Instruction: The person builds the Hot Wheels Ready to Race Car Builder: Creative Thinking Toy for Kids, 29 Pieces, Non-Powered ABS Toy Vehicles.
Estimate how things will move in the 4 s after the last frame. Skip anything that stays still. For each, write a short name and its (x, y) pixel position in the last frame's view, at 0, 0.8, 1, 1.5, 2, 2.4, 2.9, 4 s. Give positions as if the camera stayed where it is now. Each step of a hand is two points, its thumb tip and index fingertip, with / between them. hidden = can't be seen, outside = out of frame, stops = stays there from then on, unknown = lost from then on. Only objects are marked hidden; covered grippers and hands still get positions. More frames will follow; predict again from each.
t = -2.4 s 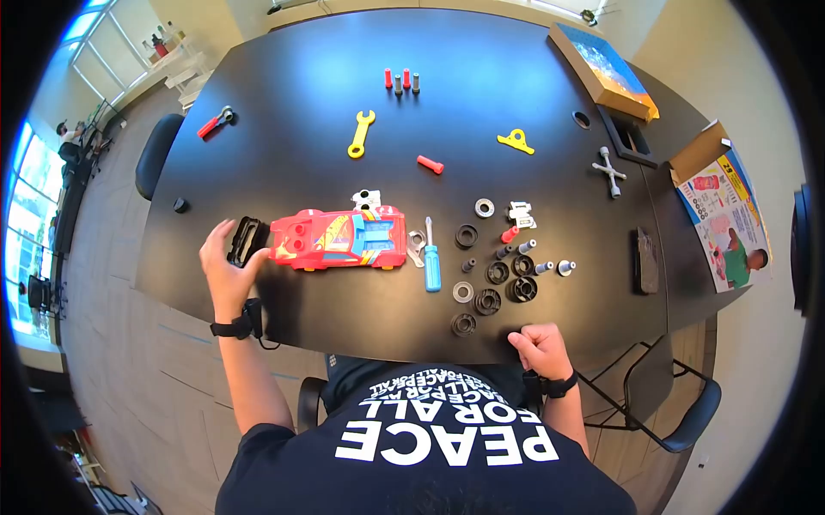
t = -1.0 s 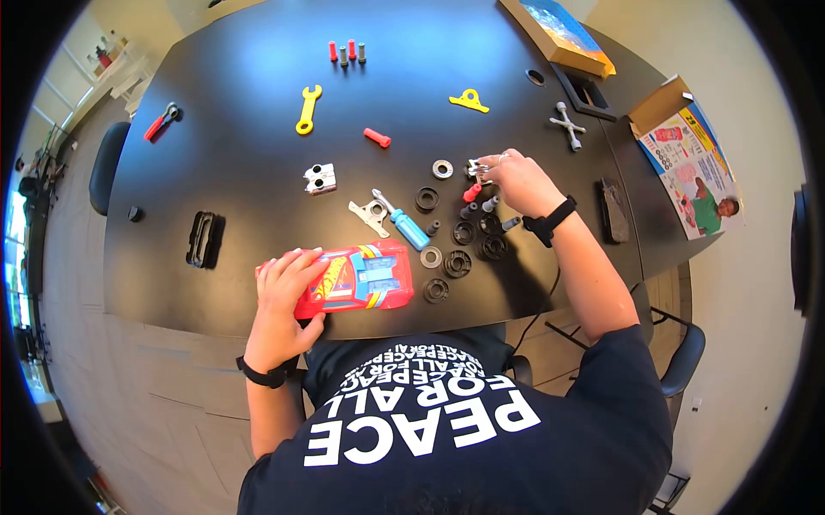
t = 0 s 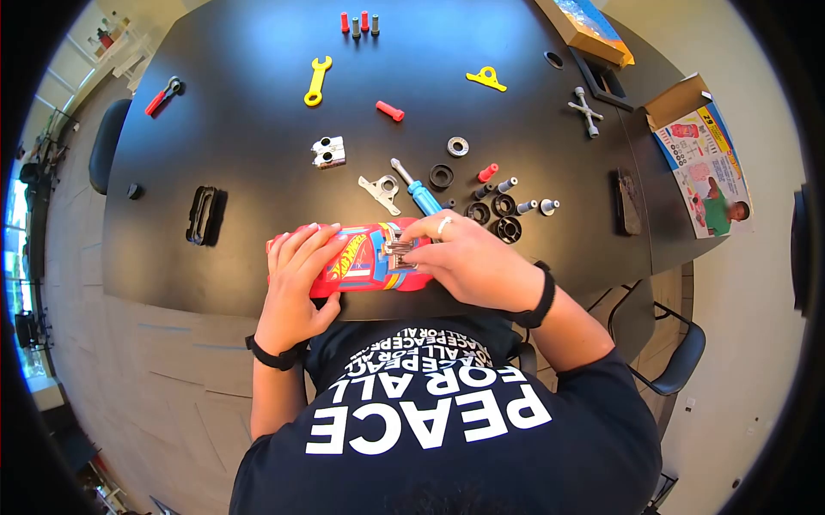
red toy car body: (351, 259) (360, 256) (363, 253) (363, 254) (363, 260) (378, 248) (374, 256) (354, 248)
chrome engine piece with pipes: (398, 252) (403, 250) (403, 250) (403, 250) (416, 243) (423, 223) (422, 222) hidden
black toy tire: (471, 246) (471, 246) (471, 246) (481, 246) (479, 268) (364, 309) (365, 301) (313, 276)
left hand: (329, 290)/(342, 237) (334, 286)/(346, 236) (339, 284)/(352, 233) (321, 303)/(323, 224) (326, 310)/(315, 247) (344, 308)/(319, 250) (341, 301)/(319, 256) (289, 281)/(288, 242)
right hand: (425, 264)/(410, 256) (486, 258)/(488, 234) (487, 262)/(489, 232) (478, 261)/(481, 220) (489, 281)/(480, 231) (387, 317)/(357, 296) (386, 309)/(369, 283) (497, 246)/(507, 211)

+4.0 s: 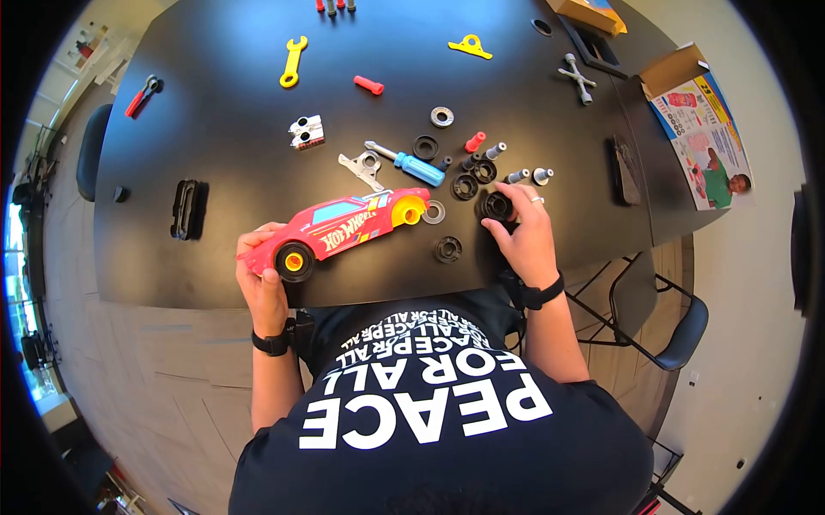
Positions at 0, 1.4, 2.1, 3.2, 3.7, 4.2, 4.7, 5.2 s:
black toy tire: (447, 250) (447, 250) hidden (446, 230) (412, 200) (405, 203) (399, 215) (400, 216)
black toy tire: (496, 206) hidden (429, 233) hidden hidden (491, 213) stops
silver wheel rim: (433, 212) (433, 212) (433, 212) (433, 212) (433, 212) (433, 214) (442, 228) (436, 216)
left hand: (268, 269)/(268, 229) (273, 274)/(280, 232) (270, 265)/(276, 231) (265, 263)/(269, 229) (268, 266)/(269, 229) (256, 263)/(263, 231) stops
right hand: (488, 219)/(497, 182) (335, 273)/(326, 268) (410, 259)/(412, 190) (444, 252)/(443, 203) (419, 219)/(423, 173) (427, 236)/(428, 202) (446, 218)/(432, 196) (440, 208)/(429, 187)

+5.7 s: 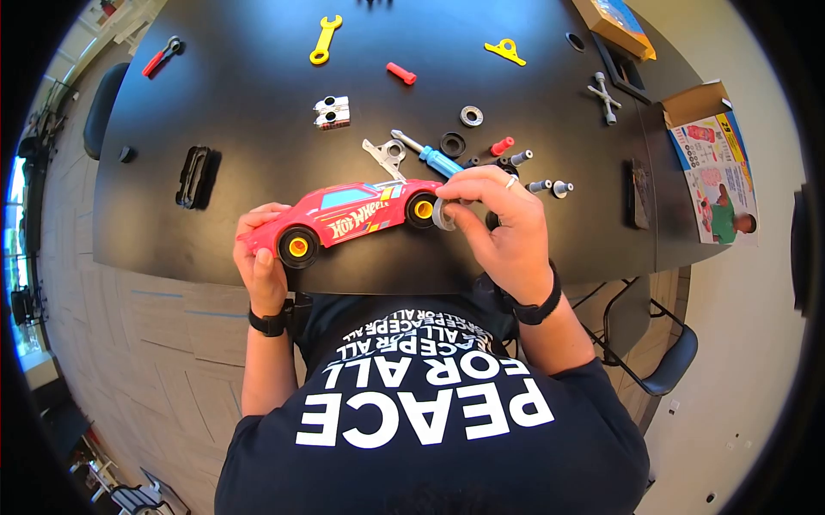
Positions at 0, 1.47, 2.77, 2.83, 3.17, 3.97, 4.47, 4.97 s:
blue-handled screwdriver: (431, 156) (431, 156) (431, 156) (431, 156) (431, 156) (431, 156) (431, 156) (441, 189)
silver wheel rim: (443, 214) (420, 211) (423, 212) (424, 211) (424, 211) (424, 210) (423, 215) (417, 221)
silver toy bolt: (539, 187) (539, 187) (541, 186) (540, 192) (538, 199) (425, 213) (424, 218) (420, 222)
right hand: (455, 203)/(448, 189) (426, 211)/(422, 202) (538, 190)/(544, 173) (537, 193)/(541, 177) (538, 206)/(537, 184) (489, 197)/(501, 166) (478, 215)/(480, 191) (450, 221)/(453, 194)

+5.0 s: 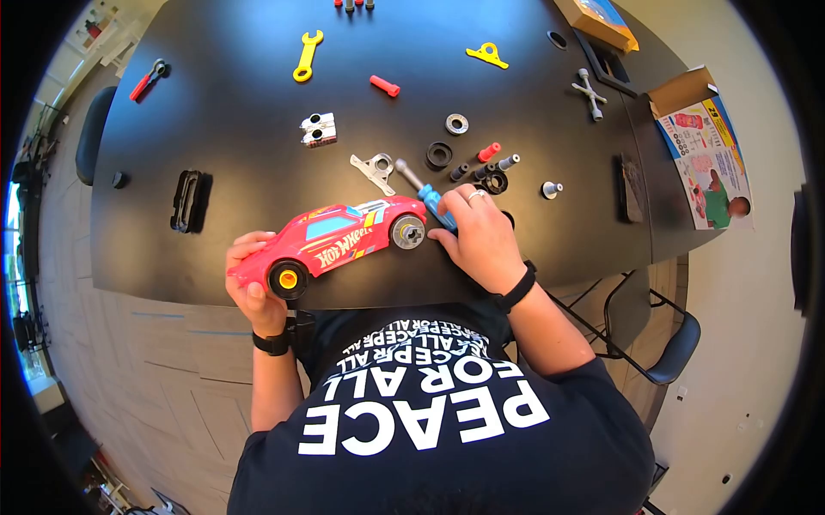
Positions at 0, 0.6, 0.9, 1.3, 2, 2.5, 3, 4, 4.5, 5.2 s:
blue-handled screwdriver: (431, 200) (473, 242) (462, 251) (456, 254) (446, 256) (448, 255) (455, 254) (512, 230) (489, 204) (476, 247)
black toy tire: (287, 279) (289, 283) (299, 296) (297, 294) (294, 290) (294, 289) (294, 290) (298, 275) stops
silver wheel rim: (409, 233) (408, 232) (410, 236) (410, 235) (409, 233) (407, 230) (407, 230) (414, 217) stops
silver toy bolt: (411, 234) (412, 235) (413, 240) (411, 239) (409, 235) (408, 232) (409, 231) (414, 219) (411, 218) (402, 219)
black wheel rim: (474, 196) (474, 196) (474, 196) (474, 196) (474, 196) (474, 196) (474, 196) (474, 196) (475, 196) (438, 255)
left hand: (253, 283)/(260, 241) (256, 290)/(257, 243) (271, 311)/(257, 254) (268, 307)/(256, 252) (265, 304)/(256, 250) (264, 303)/(255, 249) (266, 303)/(256, 249) (265, 288)/(261, 240) stops
right hand: (442, 231)/(443, 203) (503, 254)/(490, 241) (483, 273)/(478, 240) (454, 274)/(461, 230) (451, 278)/(453, 233) (446, 279)/(463, 242) (455, 272)/(467, 238) (485, 239)/(496, 204) (478, 209)/(486, 188) (439, 254)/(440, 245)

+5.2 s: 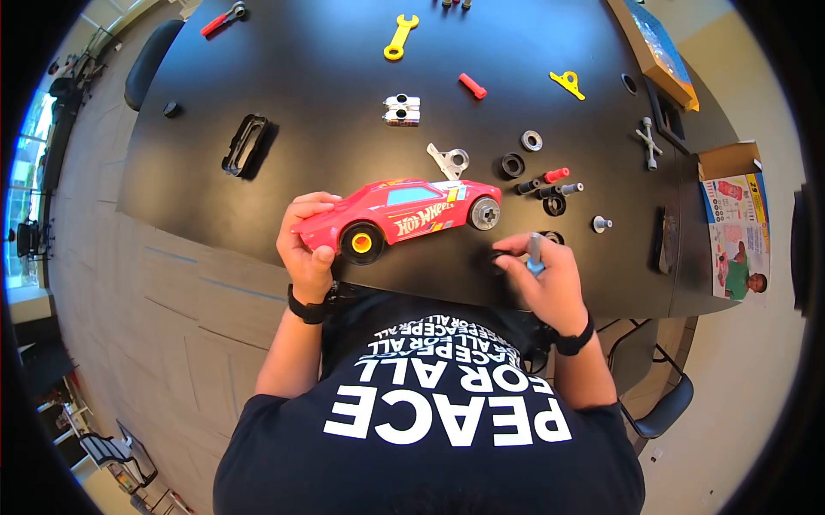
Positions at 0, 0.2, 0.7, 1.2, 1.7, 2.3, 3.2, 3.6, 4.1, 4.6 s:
red toy car body: (401, 212) (413, 210) (413, 223) (419, 223) (418, 220) (417, 223) (410, 211) (410, 215) (417, 220) (421, 214)
blue-handled screwdriver: (535, 259) (547, 270) (495, 246) (467, 247) (456, 257) (434, 262) (513, 220) (556, 254) (490, 283) (474, 272)
black toy tire: (361, 242) (375, 241) (391, 257) (391, 256) (394, 259) (395, 264) (367, 242) (379, 249) (412, 262) (410, 252)
black toy tire: (482, 211) (492, 201) (499, 206) (506, 210) (504, 209) (506, 213) (484, 193) (490, 198) (501, 201) (502, 195)
silver wheel rim: (485, 214) (495, 203) (502, 208) (509, 213) (508, 212) (509, 215) (486, 195) (493, 199) (505, 203) (505, 196)
silver toy bolt: (487, 215) (498, 204) (506, 209) (513, 214) (511, 212) (513, 216) (489, 195) (497, 199) (509, 203) (509, 197)
black wheel rim: (498, 259) (500, 274) (418, 275) (415, 272) (409, 271) (410, 272) (375, 245) (382, 252) (419, 267) (420, 257)
black toy bolt: (526, 187) (526, 187) (526, 187) (526, 187) (526, 187) (526, 187) (526, 187) (513, 217) (433, 277) (432, 261)
left hand: (324, 248)/(325, 201) (351, 265)/(336, 207) (401, 285)/(339, 217) (409, 288)/(345, 221) (415, 288)/(345, 226) (414, 288)/(345, 227) (383, 267)/(325, 214) (392, 273)/(330, 218) (422, 286)/(347, 228) (423, 274)/(350, 218)
right hand: (499, 258)/(502, 250) (493, 274)/(498, 253) (437, 255)/(433, 238) (419, 254)/(420, 235) (412, 251)/(419, 238) (402, 272)/(423, 250) (508, 222)/(518, 185) (507, 246)/(516, 227) (441, 284)/(439, 256) (431, 275)/(444, 236)

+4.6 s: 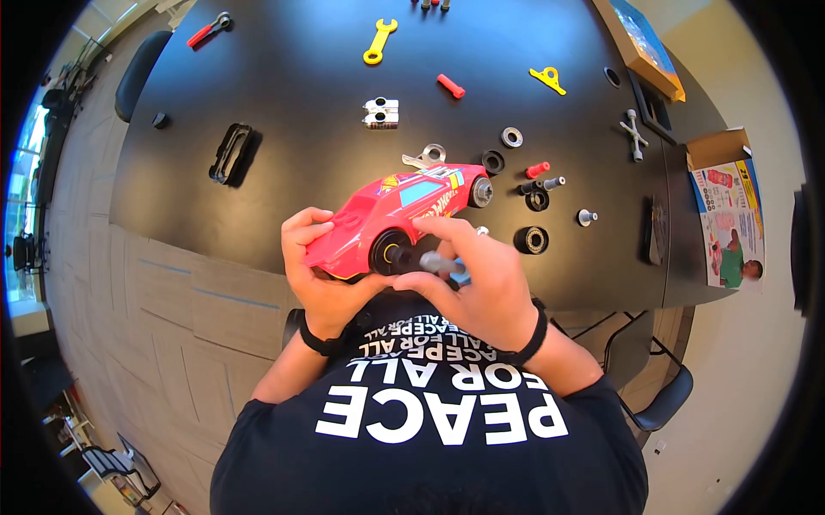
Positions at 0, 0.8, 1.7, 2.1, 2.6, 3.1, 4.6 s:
red toy car body: (397, 214) (394, 216) (385, 211) (385, 212) (385, 213) hidden (359, 213)
chrome engine piece with pipes: (433, 173) (424, 166) (410, 159) (411, 160) (412, 161) hidden (366, 158)
blue-handled screwdriver: (449, 268) (486, 269) (477, 273) (475, 275) (470, 279) (471, 281) (564, 252)
black toy tire: (388, 251) (405, 257) (411, 254) (412, 255) (412, 257) hidden (393, 256)
black toy tire: (477, 191) (464, 186) (449, 178) (449, 179) (449, 181) hidden (407, 160)
silver wheel rim: (481, 192) (467, 187) (452, 179) (453, 179) (453, 181) hidden hidden
silver toy bolt: (485, 193) (471, 187) (455, 177) (456, 178) (456, 179) hidden hidden
black wheel rim: (392, 254) (409, 258) (414, 255) (415, 257) (414, 258) hidden hidden
left hand: (403, 273)/(328, 220) (409, 278)/(333, 226) (404, 267)/(341, 228) stops
right hand: (407, 273)/(416, 233) (502, 281)/(486, 251) (477, 279)/(487, 250) (466, 291)/(480, 236) (468, 281)/(477, 237) (464, 292)/(473, 244) (548, 241)/(553, 234)

